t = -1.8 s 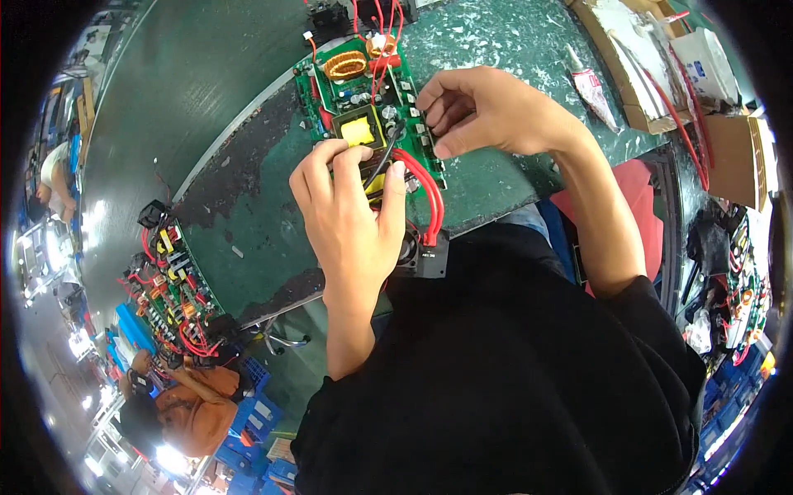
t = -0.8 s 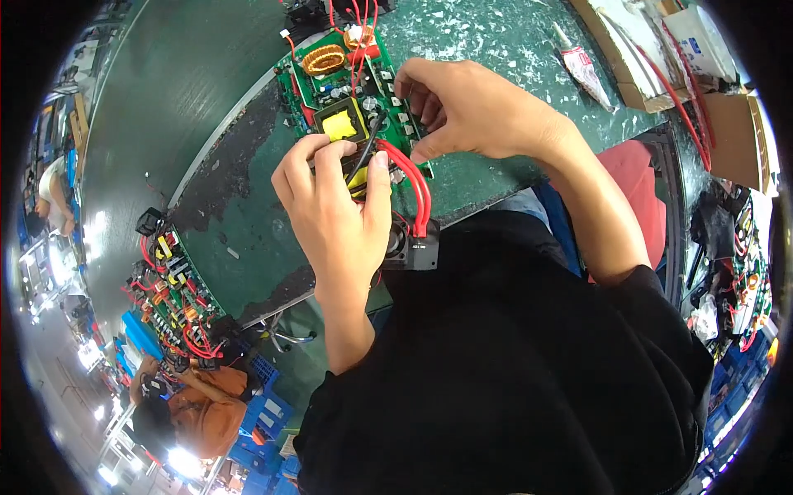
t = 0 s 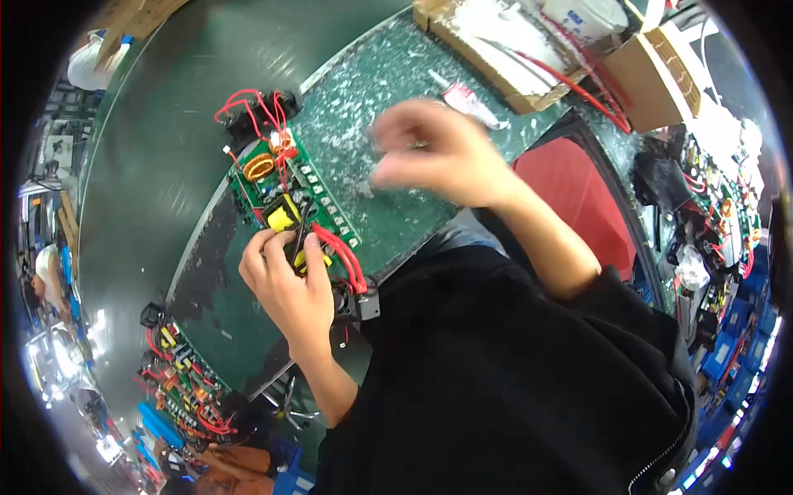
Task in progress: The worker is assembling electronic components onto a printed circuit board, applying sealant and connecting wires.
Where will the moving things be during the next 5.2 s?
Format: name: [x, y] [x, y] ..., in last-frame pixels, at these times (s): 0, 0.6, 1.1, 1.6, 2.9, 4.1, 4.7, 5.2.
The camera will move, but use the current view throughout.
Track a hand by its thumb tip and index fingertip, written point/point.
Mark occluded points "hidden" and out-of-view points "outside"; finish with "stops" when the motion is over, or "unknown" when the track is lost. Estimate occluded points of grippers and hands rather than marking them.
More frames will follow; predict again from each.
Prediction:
red-handled brush: [564, 79] [586, 55] [582, 63] [570, 66] [411, 183] [419, 183] [429, 186] [437, 200]
black end panel with fan: [359, 303] [369, 293] [354, 282] hidden [361, 299] hidden hidden hidden
left hand: [314, 236]/[292, 234] [349, 222]/[303, 204] [339, 214]/[297, 207] [346, 221]/[301, 213] [321, 217]/[279, 204] unknown
right hand: [411, 167]/[404, 130] [595, 63]/[590, 64] [594, 74]/[590, 72] [621, 100]/[622, 90] [430, 189]/[433, 174] [443, 188]/[447, 174] [457, 187]/[458, 174] [461, 202]/[463, 190]

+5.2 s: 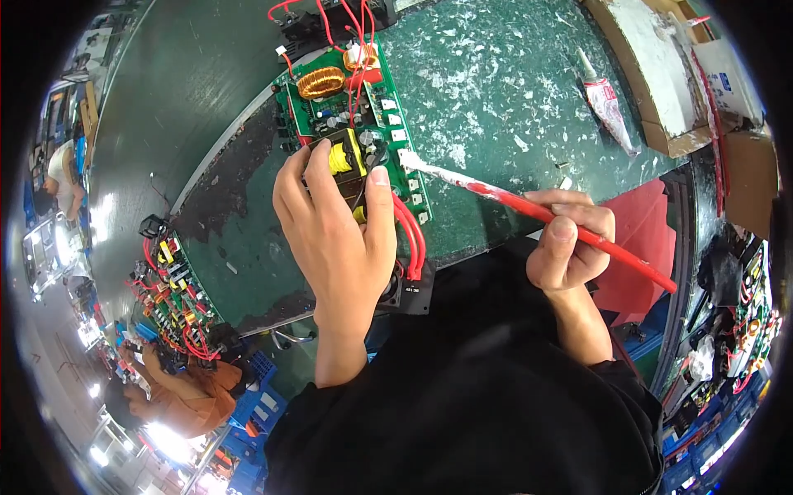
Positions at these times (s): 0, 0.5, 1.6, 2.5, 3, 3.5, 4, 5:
red-handled brush: [541, 213] [547, 214] [529, 227] [523, 247] [524, 272] [733, 184] [564, 267] [533, 283]
right hand: [562, 222]/[564, 205] [576, 224]/[574, 209] [550, 234]/[555, 239] [552, 249]/[557, 253] [542, 280]/[552, 276] [737, 165]/[728, 169] [596, 279]/[594, 274] [549, 282]/[550, 279]

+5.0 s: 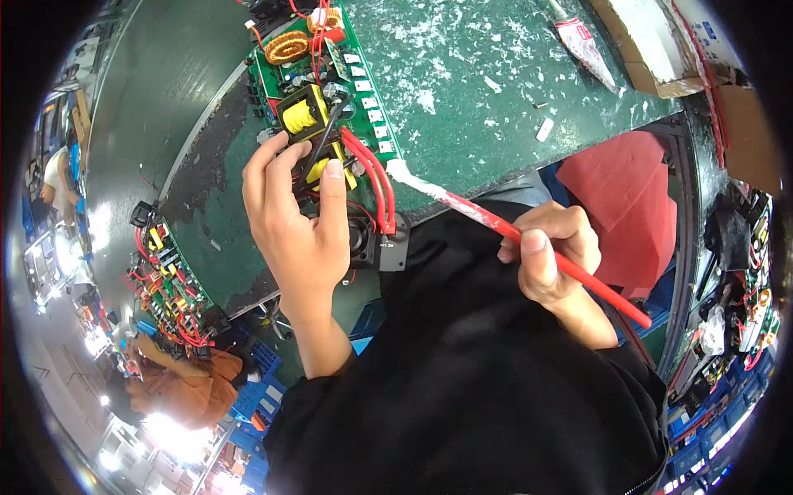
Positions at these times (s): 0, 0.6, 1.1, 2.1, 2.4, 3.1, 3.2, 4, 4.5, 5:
green circuit board with yellow transformers: [310, 116] [309, 116] [319, 112] [342, 103] [377, 81] [398, 101] stops
red-handled brush: [523, 239] [524, 202] [517, 178] [663, 77] stops
black end panel with fan: [378, 243] [380, 244] [410, 214] [482, 143] [548, 87] [527, 1] outside outside [540, 14] [540, 14]
right hand: [538, 231]/[540, 231] [544, 198]/[543, 200] [529, 164]/[533, 174] [504, 230]/[551, 153] [498, 121]/[505, 61] [553, 66]/[528, 29] [562, 83]/[538, 70] [536, 105]/[527, 102] [530, 85]/[514, 77] [531, 112]/[526, 96]

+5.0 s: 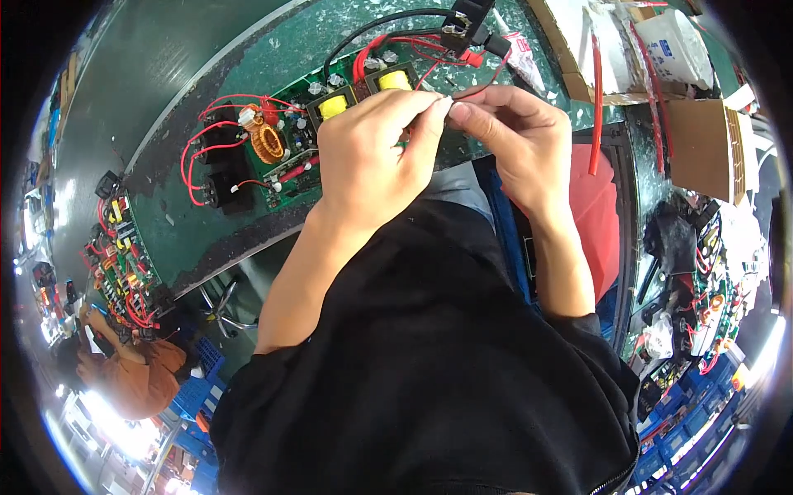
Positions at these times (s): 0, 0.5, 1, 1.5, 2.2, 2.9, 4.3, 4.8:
green circuit board with yellow transformers: [322, 121] [322, 121] [351, 113] [350, 116] [338, 126] [346, 120] stops
left hand: [442, 107]/[441, 97] [437, 126]/[438, 115] [404, 91]/[390, 65] [398, 95]/[379, 71] [376, 163]/[369, 157] [365, 174]/[366, 162] [357, 219]/[357, 176] [371, 194]/[366, 182]
right hand: [459, 111]/[458, 98] [462, 125]/[464, 111] [450, 118]/[441, 100] [462, 124]/[442, 113] [402, 148]/[409, 153] [414, 136]/[425, 137] [437, 128]/[420, 149] [420, 167]/[409, 157]

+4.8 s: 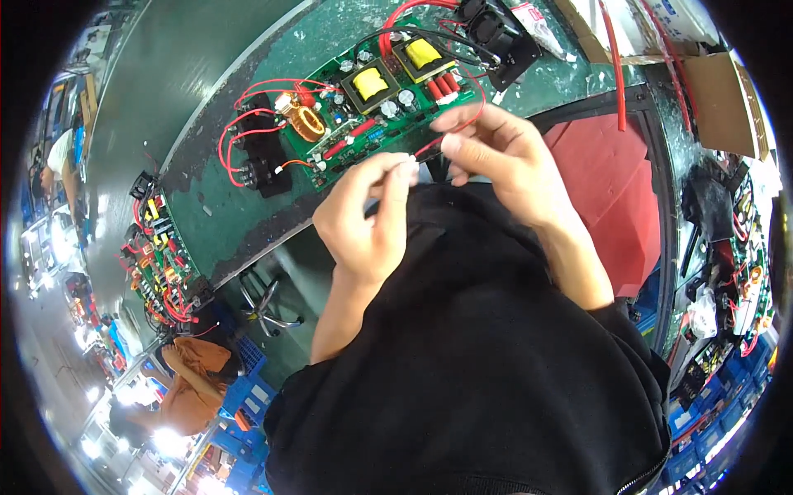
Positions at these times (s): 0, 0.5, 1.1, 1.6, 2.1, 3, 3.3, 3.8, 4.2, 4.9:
white and pink sealant tube: [539, 28] [539, 28] [539, 28] [539, 28] [539, 28] [539, 28] [539, 28] [546, 29] [574, 59] [605, 88]
black end panel with fan: [498, 37] [498, 37] [509, 40] [494, 12] outside outside outside outside outside outside
left hand: [408, 163]/[402, 151] [441, 165]/[438, 156] [504, 47]/outside [502, 33]/outside [541, 21]/[467, 2] outside outside outside outside outside
right hand: [453, 132]/[442, 126] [466, 162]/[460, 156] [555, 80]/[552, 73] [497, 87]/[500, 76] [495, 80]/[492, 62] [476, 69]/[489, 71] [479, 67]/[495, 66] [543, 29]/[564, 34] [573, 95]/[568, 49] [590, 88]/[590, 66]

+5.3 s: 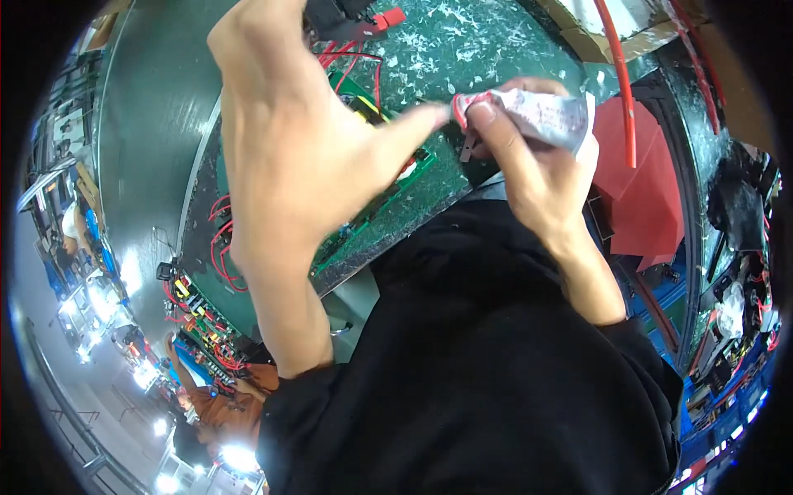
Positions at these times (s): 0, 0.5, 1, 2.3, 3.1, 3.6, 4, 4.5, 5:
white and pink sealant tube: [527, 115] [513, 138] [517, 142] [518, 56] [520, 70] stops
black end panel with fan: [339, 17] [365, 45] [397, 55] [353, 24] [383, 18] [337, 60] [325, 41] [290, 14] [276, 8]
left hand: [406, 30]/outside [349, 104]/[323, 23] [371, 143]/[366, 46] [393, 98]/[373, 25] [420, 64]/outside [380, 97]/[351, 47] [362, 80]/[293, 26] [290, 9]/outside [293, 4]/outside
right hand: [476, 113]/[490, 90] [456, 139]/[483, 115] [455, 144]/[482, 113] [518, 90]/[557, 60] outside outside outside unknown

